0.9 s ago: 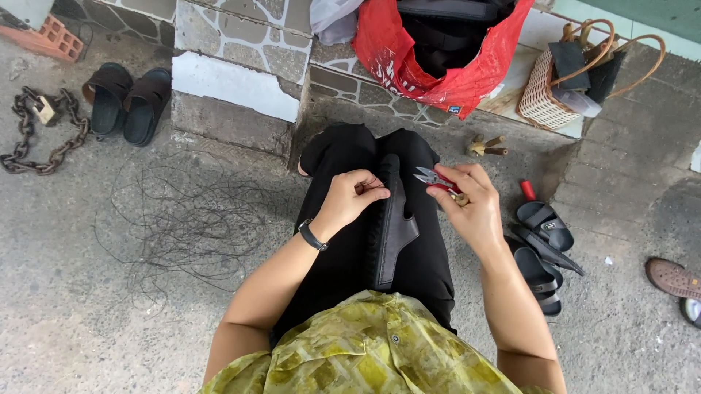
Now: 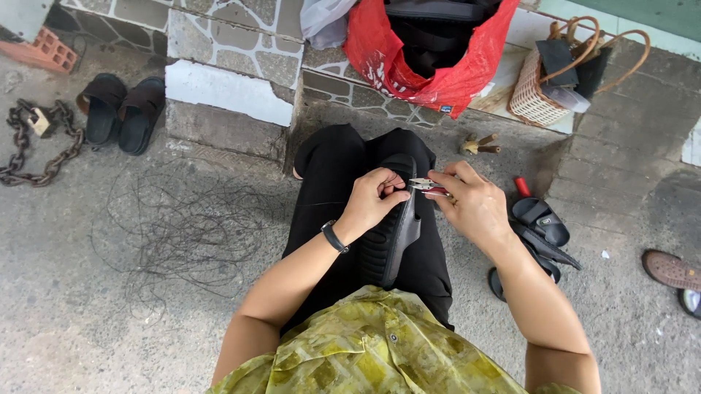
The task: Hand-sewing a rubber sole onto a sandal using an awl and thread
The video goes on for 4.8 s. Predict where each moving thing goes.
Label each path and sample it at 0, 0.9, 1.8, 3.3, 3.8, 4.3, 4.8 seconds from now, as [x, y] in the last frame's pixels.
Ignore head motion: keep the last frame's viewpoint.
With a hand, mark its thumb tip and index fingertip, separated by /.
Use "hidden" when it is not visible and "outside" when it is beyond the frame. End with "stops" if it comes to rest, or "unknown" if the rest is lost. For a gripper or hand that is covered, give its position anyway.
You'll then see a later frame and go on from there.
black two-strap sandal with ribbed sole: [390, 222] [401, 233] [426, 207] [494, 245] [522, 241] [438, 209] [414, 210]
red-handled thread snips: [429, 187] [435, 188] [440, 222] [495, 220] [500, 218] [485, 234] [415, 274]
wooden-handled awl: hidden [455, 200] [456, 235] hidden hidden [490, 253] [423, 289]
left hand: [409, 194]/[402, 186] [421, 198]/[414, 190] [401, 194]/[405, 184] [439, 297]/[439, 285] [431, 286]/[432, 273] [393, 243]/[398, 227] [365, 255]/[395, 227]
right hand: [429, 194]/[429, 177] [435, 193]/[438, 178] [428, 229]/[436, 214] [477, 229]/[477, 220] [480, 227]/[480, 215] [464, 239]/[464, 231] [389, 297]/[406, 264]

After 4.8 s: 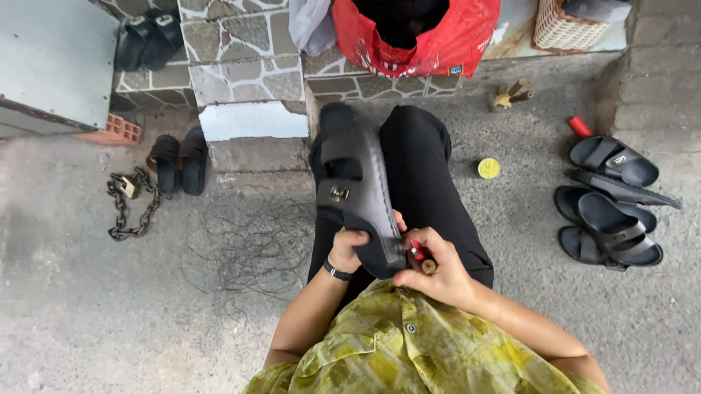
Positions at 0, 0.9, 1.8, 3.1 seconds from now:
black two-strap sandal with ribbed sole: [356, 192] [333, 243] [692, 186] [660, 178]
red-handled thread snips: [416, 252] [428, 239] [602, 213] hidden
wooden-handled awl: [427, 265] hidden [554, 213] hidden
left hand: [367, 242]/[393, 209] [386, 230]/[400, 210] [411, 214]/[399, 182] [404, 214]/[398, 184]
right hand: [393, 278]/[406, 244] [413, 248]/[419, 218] [594, 192]/[581, 201] [473, 243]/[473, 249]

